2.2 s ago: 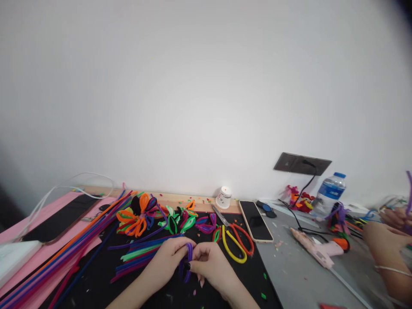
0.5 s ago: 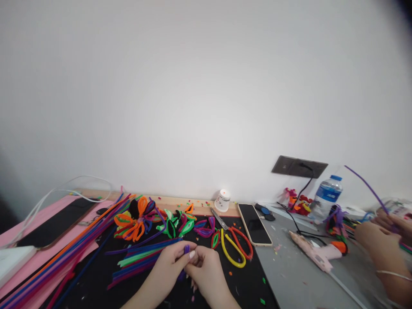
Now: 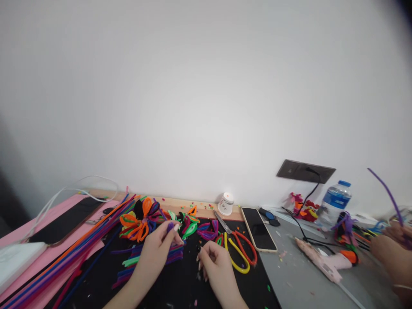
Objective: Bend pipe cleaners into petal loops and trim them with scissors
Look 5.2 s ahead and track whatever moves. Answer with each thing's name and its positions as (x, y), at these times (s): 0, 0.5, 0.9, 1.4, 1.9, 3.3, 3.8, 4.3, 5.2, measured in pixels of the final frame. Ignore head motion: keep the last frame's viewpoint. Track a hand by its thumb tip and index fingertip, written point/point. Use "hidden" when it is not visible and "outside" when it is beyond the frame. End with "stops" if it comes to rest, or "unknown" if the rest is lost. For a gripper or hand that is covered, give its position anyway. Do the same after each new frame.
looped purple pipe cleaner: (171, 228) (172, 235) (171, 239) (183, 249) (185, 254) (196, 236) hidden hidden hidden
magenta pipe cleaner: hidden hidden hidden (181, 281) (185, 283) (210, 261) (202, 255) (194, 245) (195, 248)
left hand: (178, 227)/(180, 227) (173, 236)/(173, 240) (173, 237)/(172, 243) (190, 246)/(193, 250) (193, 254)/(195, 260) (200, 237)/(208, 234) (204, 245)/(209, 241) (200, 243)/(206, 249) (200, 249)/(198, 267)
right hand: (200, 248)/(201, 261) (199, 250)/(200, 265) (199, 250)/(200, 264) (194, 253)/(194, 255) (197, 246)/(196, 256) (206, 242)/(202, 253) (205, 244)/(204, 260) (201, 246)/(199, 264) (207, 241)/(209, 247)

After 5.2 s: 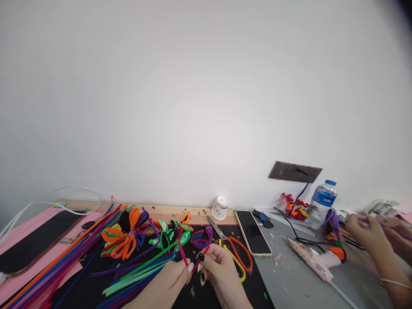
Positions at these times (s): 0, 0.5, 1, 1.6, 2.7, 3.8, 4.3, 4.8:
magenta pipe cleaner: (188, 262) (192, 271) (197, 263) (200, 257) (197, 253) (197, 254) (196, 267) (198, 265)
right hand: (200, 254)/(202, 259) (191, 269)/(193, 264) (205, 248)/(206, 257) (211, 243)/(209, 249) (211, 248)/(210, 259) (211, 243)/(213, 254) (197, 257)/(198, 258) (204, 251)/(208, 263)

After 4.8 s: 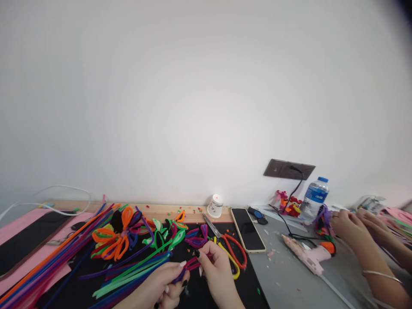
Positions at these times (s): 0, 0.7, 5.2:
right hand: (198, 249)/(202, 261) (198, 251)/(200, 248) unknown

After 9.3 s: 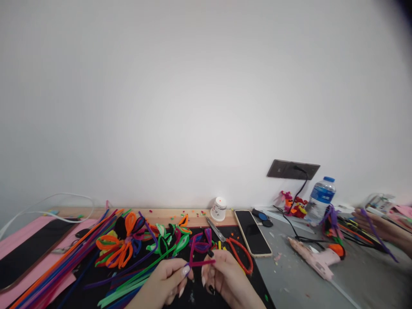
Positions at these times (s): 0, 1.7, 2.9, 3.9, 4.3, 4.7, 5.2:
looped purple pipe cleaner: (187, 270) (192, 285) (187, 275) (190, 282) (184, 278) (199, 274) (195, 288)
magenta pipe cleaner: (198, 263) (196, 266) (183, 254) (174, 262) (173, 265) (185, 261) (184, 277)
left hand: (192, 264)/(191, 281) (199, 276)/(197, 295) (191, 262)/(190, 270) (188, 259)/(188, 256) (188, 261)/(193, 253) (176, 292)/(197, 249) (190, 261)/(195, 266)
right hand: (206, 256)/(203, 272) (197, 266)/(203, 277) (194, 276)/(193, 276) (190, 268)/(195, 274) (194, 263)/(193, 274) (206, 251)/(208, 259) (201, 259)/(204, 265)

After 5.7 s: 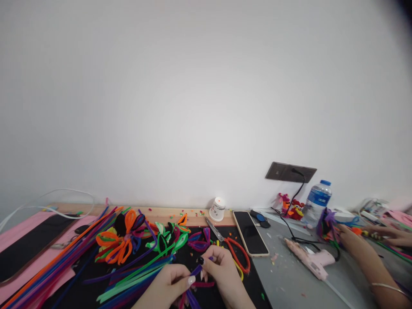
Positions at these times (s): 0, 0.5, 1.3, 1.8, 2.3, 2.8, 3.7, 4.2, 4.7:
looped purple pipe cleaner: (194, 285) (192, 269) (182, 248) (187, 251) (189, 259) (184, 249) (193, 264) (188, 250) (190, 253)
magenta pipe cleaner: (196, 285) (186, 271) (178, 275) (191, 262) (194, 259) (190, 252) (194, 264) (191, 254) (194, 251)
left hand: (198, 275)/(190, 291) (190, 260)/(180, 278) (179, 250)/(171, 266) (184, 255)/(179, 274) (186, 258)/(181, 281) (181, 249)/(176, 270) (187, 259)/(180, 279) (184, 253)/(180, 266) (190, 259)/(183, 274)
right hand: (198, 258)/(203, 264) (201, 258)/(206, 273) (183, 286)/(184, 292) (205, 257)/(203, 267) (205, 253)/(207, 264) (209, 243)/(201, 251) (202, 252)/(205, 266) (197, 259)/(199, 253) (201, 253)/(204, 255)

